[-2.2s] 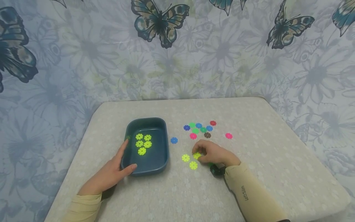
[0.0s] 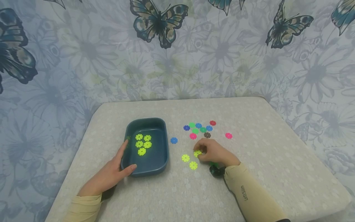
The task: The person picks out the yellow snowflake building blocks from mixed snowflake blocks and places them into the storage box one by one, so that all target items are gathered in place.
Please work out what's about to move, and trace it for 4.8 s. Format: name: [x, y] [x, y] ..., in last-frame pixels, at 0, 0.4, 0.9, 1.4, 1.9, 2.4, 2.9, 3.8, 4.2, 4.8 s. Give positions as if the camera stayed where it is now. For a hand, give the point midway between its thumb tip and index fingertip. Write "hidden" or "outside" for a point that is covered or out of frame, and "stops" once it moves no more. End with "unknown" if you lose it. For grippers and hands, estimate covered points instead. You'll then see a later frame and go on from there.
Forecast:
yellow snowflake block: [197, 154] [198, 153] [199, 137] [187, 130] [147, 128] [138, 135] [140, 148] stops
right hand: [193, 154] [192, 154] [194, 139] [182, 131] [143, 128] [133, 134] [134, 147] [133, 149] [133, 128] [182, 157]

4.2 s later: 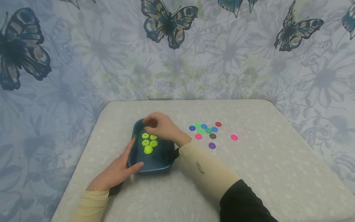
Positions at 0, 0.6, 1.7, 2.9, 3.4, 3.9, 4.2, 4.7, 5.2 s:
yellow snowflake block: [199, 166] [199, 166] [200, 160] [206, 146] [222, 125] [193, 126] [169, 122] [150, 126] [144, 140]
right hand: [141, 127] [188, 157] [194, 162] [200, 149] [215, 127] [187, 127] [163, 124] [144, 128] [137, 141]

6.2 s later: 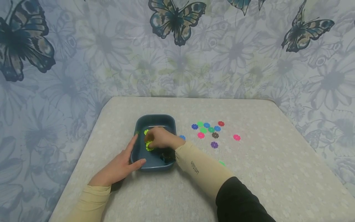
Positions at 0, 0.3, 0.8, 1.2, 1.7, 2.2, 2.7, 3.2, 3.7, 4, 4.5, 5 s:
yellow snowflake block: [193, 156] [193, 156] [193, 156] [193, 156] [193, 156] [193, 157] [193, 153] [194, 151] [195, 150] stops
right hand: [143, 144] [143, 145] [141, 142] [151, 124] [183, 144] [185, 158] [188, 154] [188, 151] stops

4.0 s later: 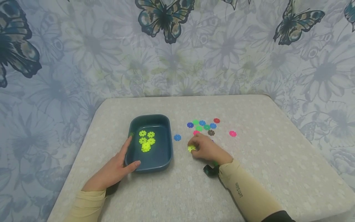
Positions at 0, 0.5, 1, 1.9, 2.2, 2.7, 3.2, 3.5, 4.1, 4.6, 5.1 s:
yellow snowflake block: [191, 149] [192, 149] [193, 149] [194, 148] [194, 148] [195, 148] [195, 147] [195, 147] [195, 145] [206, 120] [184, 117]
right hand: [186, 150] [187, 150] [186, 150] [188, 149] [188, 149] [189, 148] [189, 149] [190, 149] [190, 146] [200, 121] [179, 117]

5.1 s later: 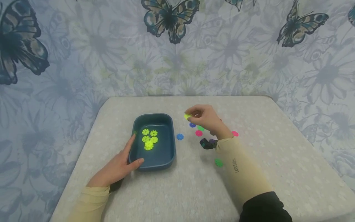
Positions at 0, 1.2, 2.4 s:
yellow snowflake block: [188, 116] [146, 140] [147, 143]
right hand: [182, 117] [141, 139] [141, 142]

